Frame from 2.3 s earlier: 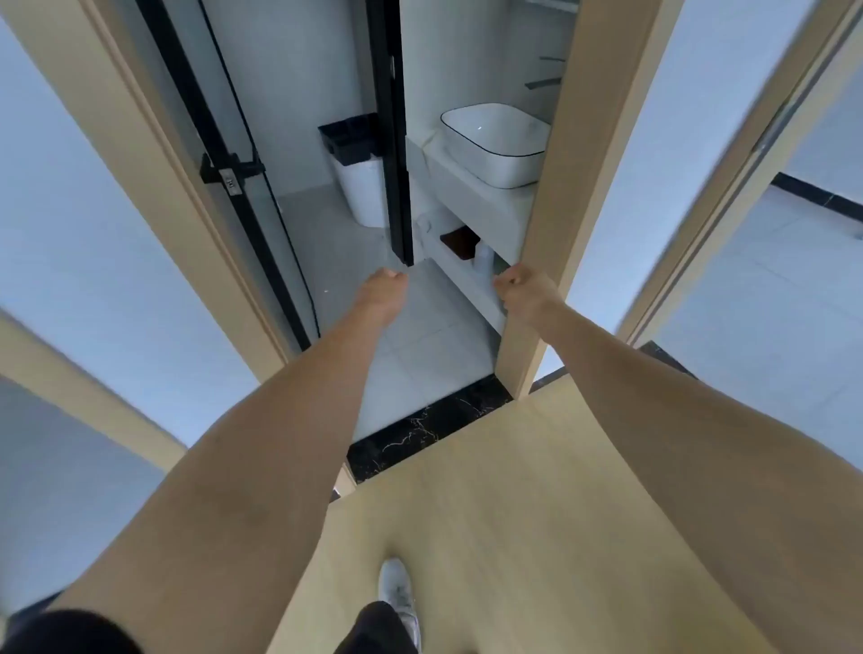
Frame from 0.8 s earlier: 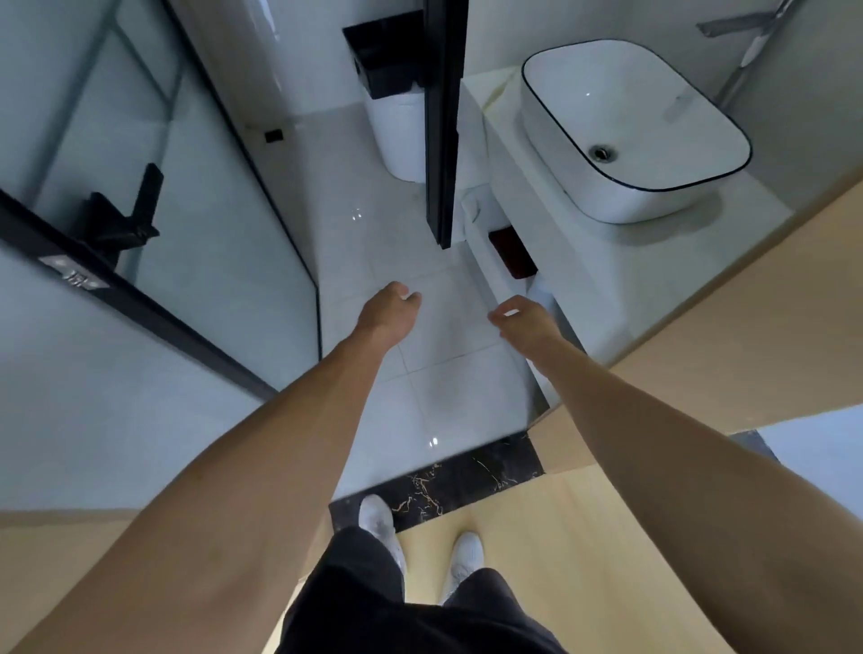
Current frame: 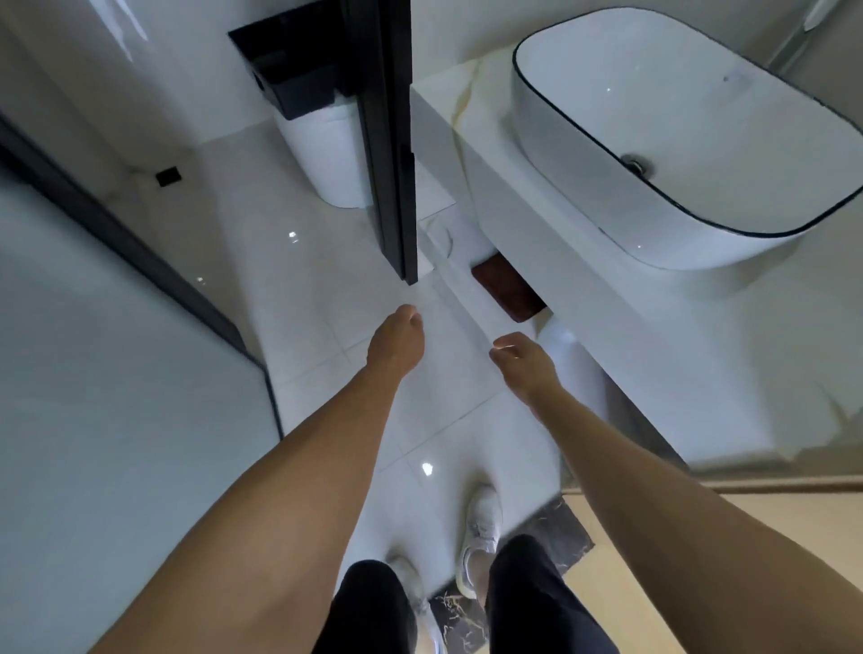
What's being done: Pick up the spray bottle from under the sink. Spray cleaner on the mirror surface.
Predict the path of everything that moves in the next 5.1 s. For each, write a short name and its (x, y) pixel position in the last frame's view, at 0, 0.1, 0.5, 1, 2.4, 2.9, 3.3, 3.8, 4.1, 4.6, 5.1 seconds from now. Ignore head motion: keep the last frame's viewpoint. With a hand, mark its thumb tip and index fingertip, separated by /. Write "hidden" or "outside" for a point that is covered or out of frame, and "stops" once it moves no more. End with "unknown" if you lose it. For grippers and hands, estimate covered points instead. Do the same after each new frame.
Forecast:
white spray bottle with green trigger: (556, 332) (556, 332) (556, 332) (567, 325) (371, 275) outside outside hidden hidden hidden hidden
left hand: (410, 317)/(411, 318) (425, 317)/(426, 316) (491, 320)/(492, 308) (539, 322)/(545, 308) (365, 305)/(347, 294) outside unknown
right hand: (495, 352)/(495, 347) (492, 352)/(495, 348) (549, 367)/(544, 367) (585, 338)/(589, 331) (372, 270)/(368, 263) outside unknown

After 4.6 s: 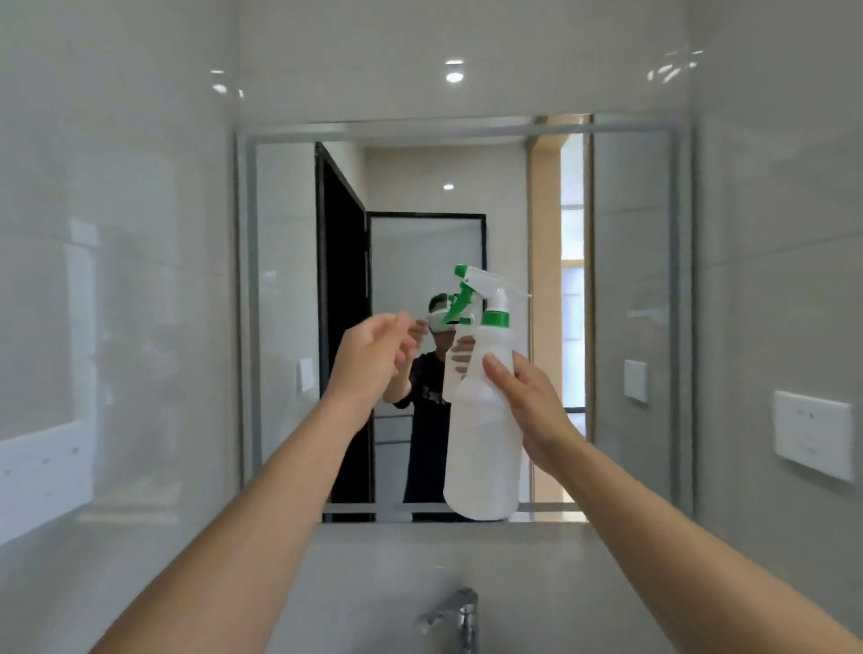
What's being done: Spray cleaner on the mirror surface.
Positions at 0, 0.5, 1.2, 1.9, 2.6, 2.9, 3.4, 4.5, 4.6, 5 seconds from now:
white spray bottle with green trigger: (487, 405) (524, 430) (457, 421) (452, 420) (373, 349) (334, 356) (323, 353) (395, 333) (402, 333) (435, 325)
left hand: (405, 316)/(419, 332) (476, 288)/(482, 290) (407, 286)/(415, 302) (399, 282)/(397, 312) (375, 292)/(374, 298) (370, 280)/(326, 264) (340, 297)/(315, 276) (413, 284)/(394, 265) (416, 285)/(401, 261) (453, 275)/(437, 247)
right hand: (483, 356)/(472, 361) (518, 376)/(499, 385) (449, 373)/(437, 373) (439, 371)/(434, 377) (342, 384)/(380, 314) (294, 398)/(328, 346) (282, 399)/(328, 344) (351, 373)/(398, 320) (360, 373)/(404, 321) (397, 361)/(448, 307)

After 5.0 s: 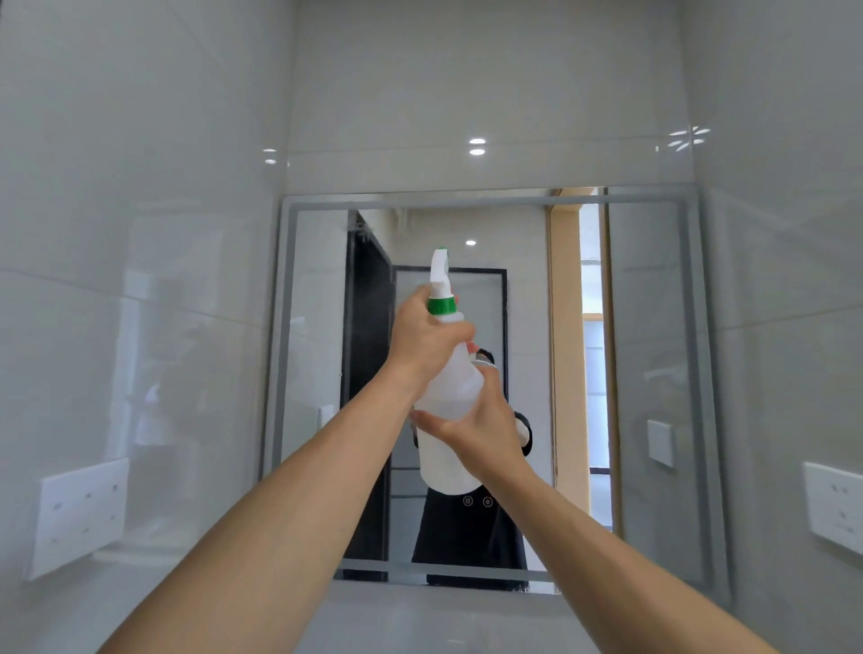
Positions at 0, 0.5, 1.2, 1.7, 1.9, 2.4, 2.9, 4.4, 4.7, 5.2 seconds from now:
white spray bottle with green trigger: (449, 382) (498, 392) (577, 398) (623, 406) (646, 416) (674, 457) (657, 498) (439, 507) (387, 510) (316, 540)
left hand: (467, 335)/(453, 308) (520, 351)/(509, 327) (595, 349)/(586, 327) (651, 363)/(636, 325) (669, 368)/(657, 336) (704, 409)/(686, 378) (687, 451)/(661, 417) (463, 455)/(450, 425) (409, 460)/(391, 421) (330, 486)/(320, 459)
right hand: (412, 415)/(461, 365) (461, 427)/(508, 378) (535, 428)/(588, 387) (576, 437)/(634, 397) (598, 446)/(658, 409) (628, 484)/(688, 446) (611, 529)/(666, 485) (402, 551)/(446, 485) (348, 562)/(393, 496) (274, 604)/(328, 525)

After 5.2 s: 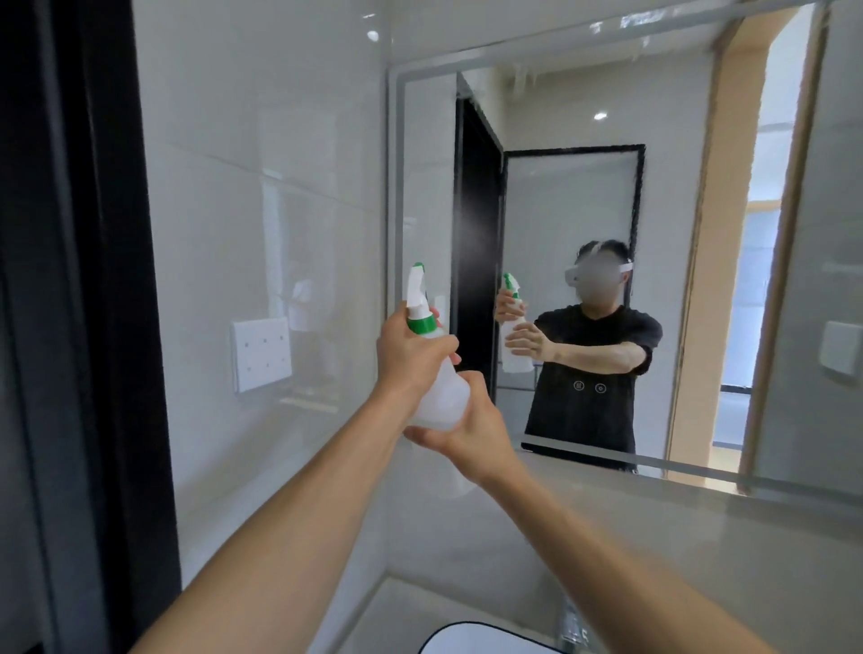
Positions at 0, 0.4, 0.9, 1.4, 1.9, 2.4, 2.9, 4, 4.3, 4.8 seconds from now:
white spray bottle with green trigger: (437, 391) (423, 443) (421, 486) (435, 525) (484, 528) (543, 431) (586, 426) (809, 506) (827, 562) (811, 643)
left hand: (448, 347)/(438, 323) (437, 404)/(425, 368) (431, 445)/(423, 421) (445, 481)/(439, 453) (503, 488)/(493, 459) (568, 398)/(557, 363) (621, 386)/(608, 354) outside/(839, 424) outside/(857, 478) outside/(843, 554)
right hand: (405, 433)/(446, 382) (395, 487)/(436, 437) (391, 525)/(434, 478) (402, 564)/(446, 518) (450, 561)/(496, 523) (504, 462)/(555, 427) (546, 452)/(606, 420) (741, 526)/(830, 500) (757, 577)/(849, 552) (734, 645)/(831, 637)

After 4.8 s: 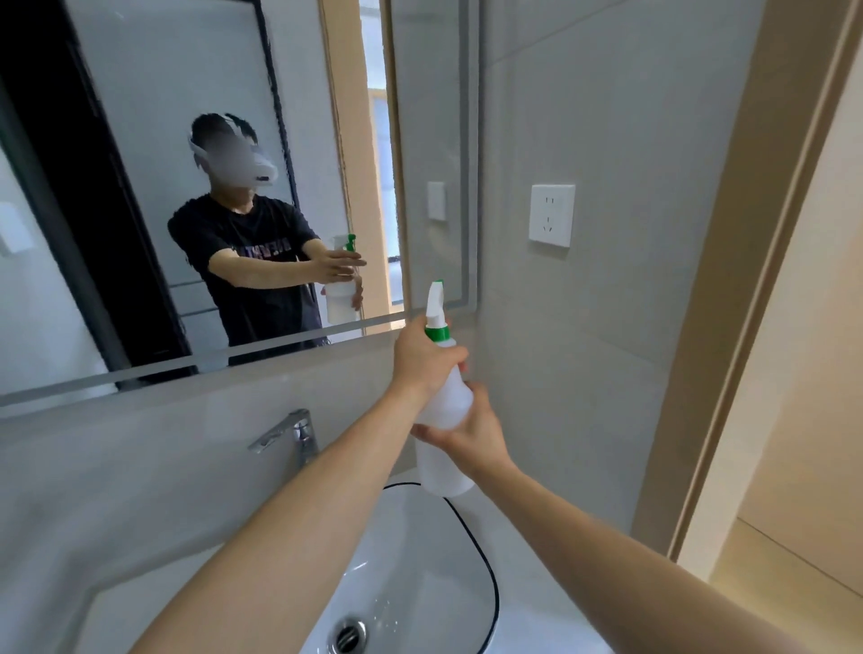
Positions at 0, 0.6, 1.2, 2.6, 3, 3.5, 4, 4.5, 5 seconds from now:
white spray bottle with green trigger: (445, 399) (406, 432) (304, 419) (179, 518) (71, 380) (41, 239) (173, 184) (351, 236) (411, 281)
left hand: (463, 359)/(451, 336) (420, 389)/(412, 368) (313, 370)/(298, 345) (186, 468)/(163, 437) (77, 313)/(36, 271) (22, 146)/outside (191, 105)/(160, 62) (366, 180)/(340, 153) (418, 236)/(370, 193)
right hand: (409, 428)/(453, 389) (370, 466)/(416, 423) (267, 465)/(313, 402) (132, 588)/(192, 498) (19, 451)/(85, 361) outside/(50, 220) (116, 237)/(186, 164) (314, 276)/(358, 223) (385, 321)/(413, 266)

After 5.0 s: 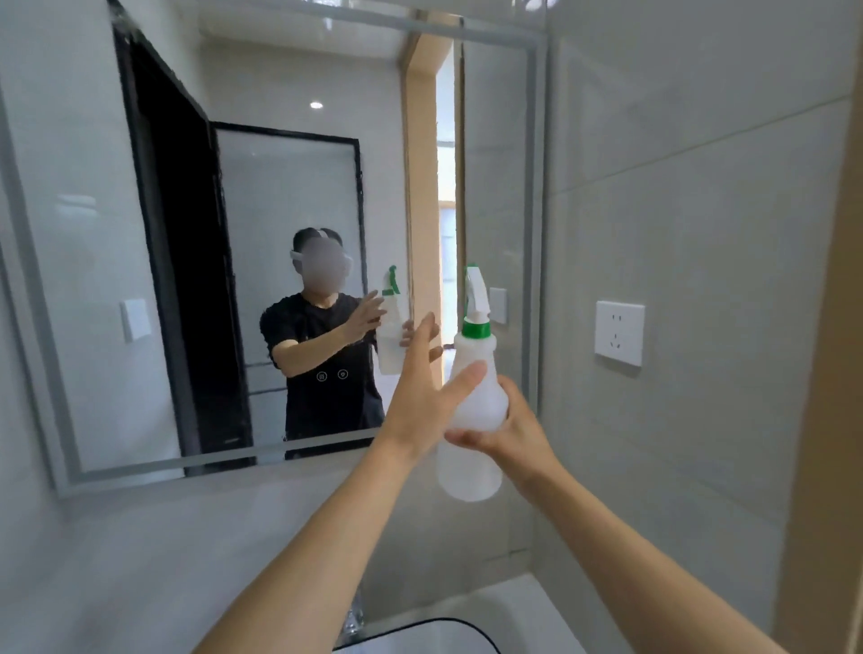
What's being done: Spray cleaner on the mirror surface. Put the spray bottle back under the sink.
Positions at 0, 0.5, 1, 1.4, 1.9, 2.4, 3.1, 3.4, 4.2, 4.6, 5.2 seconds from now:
white spray bottle with green trigger: (473, 396) (553, 492) (606, 603) outside outside stops
left hand: (484, 359)/(439, 313) (514, 459)/(542, 480) (574, 556)/(590, 594) outside outside outside (439, 499)/(451, 498) (392, 512)/(402, 506) (512, 620)/(519, 605) outside outside
right hand: (444, 439)/(476, 382) (531, 532)/(555, 484) outside/(614, 592) outside outside outside (570, 532)/(554, 509) (496, 537)/(483, 511) outside outside outside

